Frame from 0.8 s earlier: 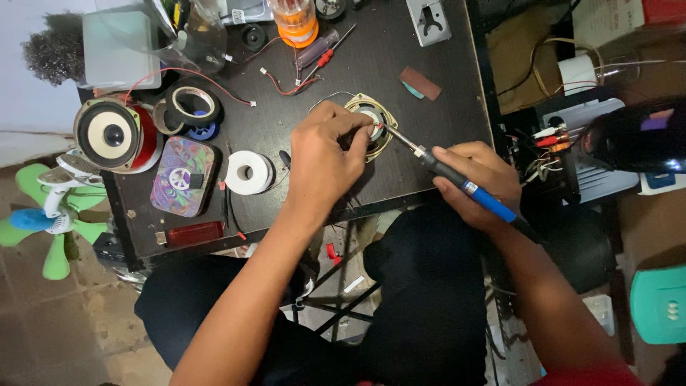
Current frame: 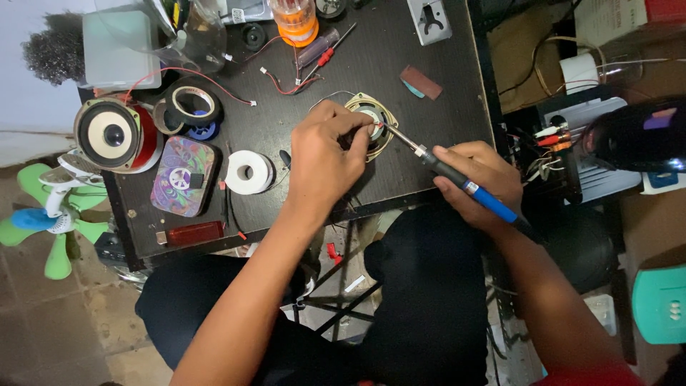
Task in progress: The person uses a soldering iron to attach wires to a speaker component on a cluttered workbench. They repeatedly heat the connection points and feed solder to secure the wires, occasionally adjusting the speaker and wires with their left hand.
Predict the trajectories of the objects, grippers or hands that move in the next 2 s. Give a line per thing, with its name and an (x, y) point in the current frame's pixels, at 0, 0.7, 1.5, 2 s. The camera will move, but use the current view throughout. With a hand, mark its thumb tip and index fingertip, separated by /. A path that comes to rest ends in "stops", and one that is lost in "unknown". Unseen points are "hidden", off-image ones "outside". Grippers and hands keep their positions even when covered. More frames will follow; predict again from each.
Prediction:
blue and black soldering iron: (449, 174) (447, 174) (463, 158) (462, 159)
right hand: (441, 179)/(439, 148) (441, 178)/(434, 144) (453, 159)/(456, 131) (452, 161)/(454, 131)

